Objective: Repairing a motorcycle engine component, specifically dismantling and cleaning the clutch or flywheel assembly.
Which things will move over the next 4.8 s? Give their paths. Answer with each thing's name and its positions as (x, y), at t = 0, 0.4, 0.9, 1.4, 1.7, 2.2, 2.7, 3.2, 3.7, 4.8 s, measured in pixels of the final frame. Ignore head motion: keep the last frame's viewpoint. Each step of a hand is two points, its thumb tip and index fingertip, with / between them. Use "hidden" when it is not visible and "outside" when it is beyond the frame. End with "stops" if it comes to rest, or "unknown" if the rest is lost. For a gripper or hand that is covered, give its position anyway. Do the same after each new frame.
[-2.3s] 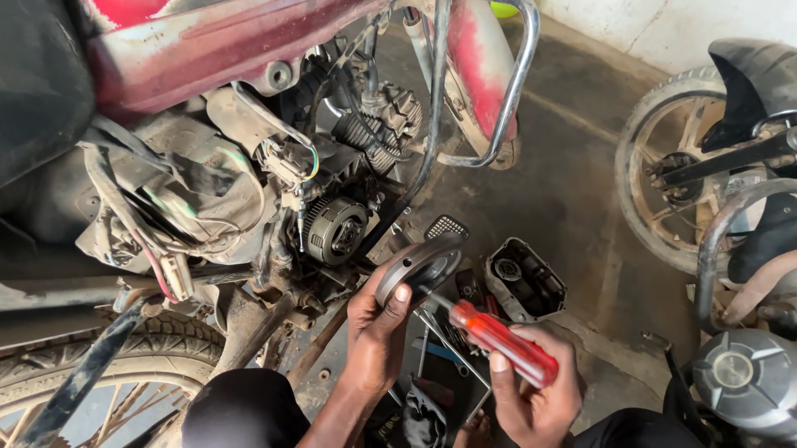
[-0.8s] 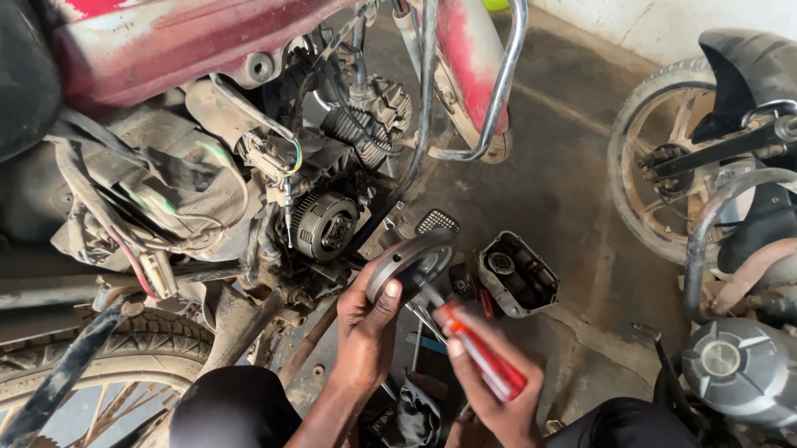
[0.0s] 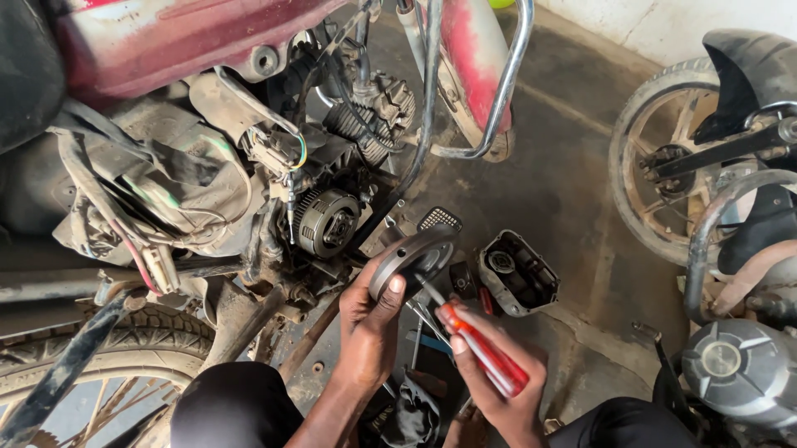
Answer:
round grey metal rotor disc: (413, 260) (414, 260) (419, 261) (416, 266) (409, 267) (408, 273) (416, 281) (420, 283) (421, 283) (429, 299)
screwdriver with translucent red handle: (474, 341) (480, 339) (485, 339) (487, 327) (486, 324) (492, 317) (499, 314) (506, 312) (502, 306) (508, 309)
left hand: (401, 279)/(408, 245) (407, 278)/(414, 244) (412, 278)/(419, 245) (406, 271)/(417, 253) (398, 267)/(412, 253) (392, 261)/(412, 263) (400, 264)/(418, 271) (404, 266)/(420, 271) (407, 269)/(420, 271) (406, 272)/(416, 290)
right hand: (459, 337)/(463, 307) (464, 331)/(472, 303) (470, 332)/(478, 301) (468, 319)/(477, 288) (468, 318)/(472, 287) (469, 315)/(471, 286) (472, 308)/(476, 282) (483, 301)/(482, 284) stops

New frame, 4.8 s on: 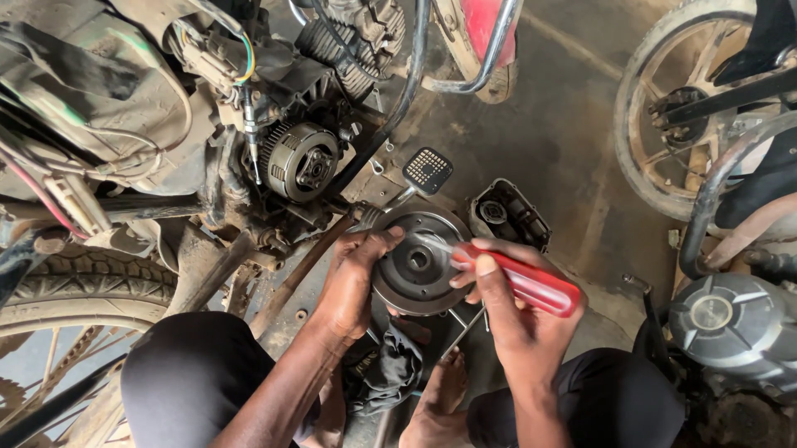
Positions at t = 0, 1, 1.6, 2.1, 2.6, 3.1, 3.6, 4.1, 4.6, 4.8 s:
round grey metal rotor disc: (418, 260) (415, 257) (412, 260) (407, 260) (411, 265) (400, 253) (405, 254) (403, 255) (397, 242) (395, 240)
screwdriver with translucent red handle: (506, 274) (507, 282) (483, 297) (501, 312) (486, 312) (509, 298) (506, 307) (497, 307) (476, 278) (482, 295)
left hand: (394, 230)/(404, 250) (388, 232)/(386, 251) (384, 230)/(390, 249) (387, 233)/(400, 253) (391, 239)/(396, 252) (390, 243)/(389, 234) (396, 258)/(382, 262) (399, 262)/(388, 244) (380, 240)/(382, 221) (363, 232)/(378, 225)
right hand: (477, 263)/(477, 242) (484, 272)/(481, 250) (461, 282)/(466, 254) (468, 293)/(474, 264) (461, 302)/(463, 271) (484, 288)/(481, 266) (480, 297)/(476, 274) (476, 309)/(475, 274) (477, 273)/(462, 266) (481, 290)/(464, 276)

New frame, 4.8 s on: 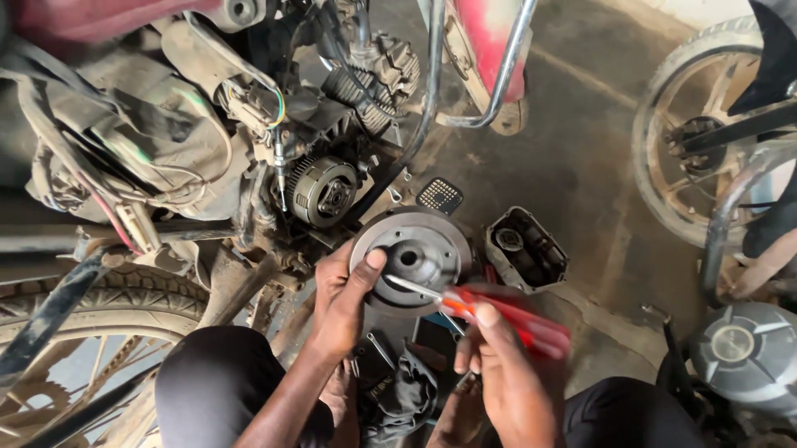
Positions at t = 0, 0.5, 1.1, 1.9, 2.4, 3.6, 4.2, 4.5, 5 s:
round grey metal rotor disc: (408, 261) (401, 274) (412, 287) (418, 287) (417, 286) (422, 288) (423, 299) (431, 312) (419, 298)
screwdriver with translucent red handle: (492, 316) (482, 369) (475, 375) (486, 362) (487, 357) (493, 362) (506, 376) (511, 380) (511, 367)
left hand: (378, 253)/(393, 247) (359, 263)/(384, 248) (371, 277)/(398, 259) (380, 278)/(403, 258) (383, 275)/(405, 257) (390, 274)/(413, 260) (411, 285)/(418, 272) (418, 301)/(427, 289) (403, 283)/(409, 276)
right hand: (490, 310)/(474, 296) (461, 360)/(470, 317) (446, 380)/(443, 334) (461, 359)/(464, 317) (462, 361)/(462, 320) (466, 364)/(467, 324) (479, 375)/(471, 337) (484, 386)/(473, 344) (485, 373)/(473, 334)

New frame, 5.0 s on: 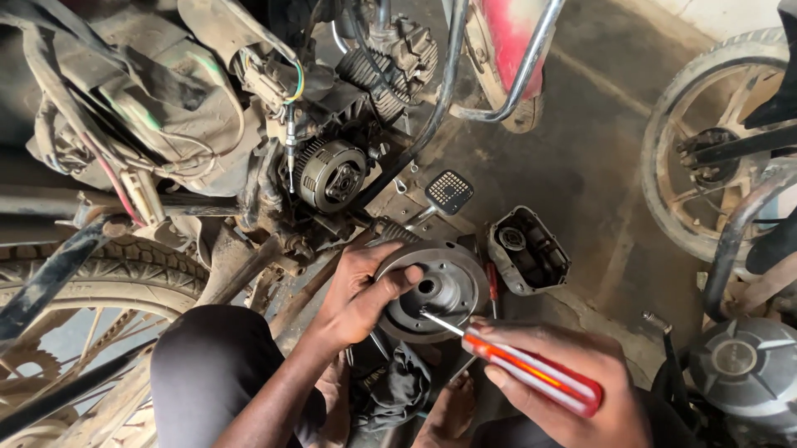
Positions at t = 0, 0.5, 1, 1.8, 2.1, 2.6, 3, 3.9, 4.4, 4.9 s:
round grey metal rotor disc: (430, 291) (417, 273) (420, 279) (406, 264) (404, 263) (412, 270) (409, 265) (301, 210) (321, 208) (323, 209)
screwdriver with translucent red handle: (521, 366) (493, 334) (492, 343) (466, 326) (480, 341) (486, 316) (482, 295) (424, 342) (449, 337) (433, 343)
left hand: (414, 275)/(420, 268) (391, 252)/(398, 259) (398, 258)/(400, 268) (387, 246)/(396, 238) (391, 250)/(395, 232) (396, 258)/(400, 239) (393, 252)/(398, 243) (245, 211)/(265, 193) (274, 202)/(294, 187) (276, 202)/(297, 193)
right hand: (494, 370)/(484, 330) (464, 325)/(476, 292) (466, 351)/(459, 317) (446, 317)/(458, 282) (459, 336)/(464, 300) (486, 316)/(473, 288) (477, 308)/(469, 278) (418, 333)/(425, 343) (439, 329)/(448, 337) (435, 355)/(425, 338)

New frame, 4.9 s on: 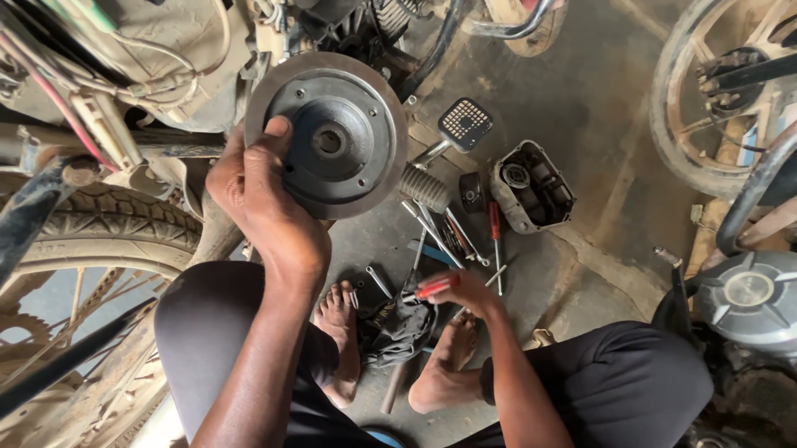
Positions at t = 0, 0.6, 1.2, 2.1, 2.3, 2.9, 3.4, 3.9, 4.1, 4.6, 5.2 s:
round grey metal rotor disc: (326, 137) (338, 137) (353, 145) (387, 189) (393, 196) (394, 201) (374, 187) (373, 184) (374, 185) (383, 185) (300, 157)
screwdriver with translucent red handle: (431, 290) (455, 286) (458, 271) (520, 278) (512, 283) (489, 237) (496, 271) (501, 265) (497, 265) (465, 231) (513, 247)
left hand: (271, 126)/(294, 118) (285, 129)/(308, 141) (299, 144)/(318, 138) (371, 188)/(369, 163) (381, 197)/(381, 161) (374, 202)/(376, 174) (352, 191)/(343, 172) (352, 187)/(346, 166) (354, 186)/(347, 168) (365, 187)/(356, 160) (246, 143)/(269, 125)
right hand: (433, 301)/(423, 285) (457, 296)/(443, 287) (453, 262)/(458, 266) (493, 274)/(519, 236) (486, 282)/(505, 244) (504, 233)/(487, 221) (487, 273)/(487, 234) (500, 262)/(494, 232) (495, 264)/(494, 234) (497, 222)/(463, 222) (544, 236)/(506, 239)

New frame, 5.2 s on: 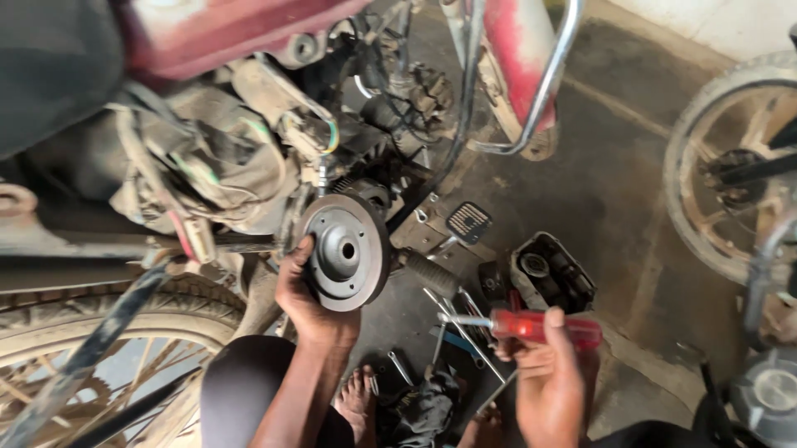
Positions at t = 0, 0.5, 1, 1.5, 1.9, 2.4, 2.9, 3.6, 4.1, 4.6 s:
round grey metal rotor disc: (342, 251) (332, 266) (353, 281) (347, 279) (350, 278) (365, 278) (400, 274) (432, 252) stops
screwdriver with translucent red handle: (529, 327) (459, 358) (460, 384) (478, 362) (450, 391) (446, 392) (490, 359) (514, 332) (475, 336) (461, 342)
left hand: (302, 243)/(320, 228) (296, 249)/(321, 229) (311, 254)/(332, 240) (306, 253)/(338, 235) (310, 251)/(343, 234) (323, 251)/(350, 237) (356, 258)/(372, 242) (402, 269)/(415, 240) (419, 277)/(424, 236) (418, 276)/(421, 233)
right hand: (557, 318)/(523, 320) (455, 363)/(457, 361) (471, 397)/(467, 380) (483, 373)/(490, 361) (462, 393)/(459, 380) (448, 376)/(462, 390) (491, 362)/(491, 359) (507, 352)/(531, 325) (473, 354)/(486, 316) (459, 355)/(476, 317)

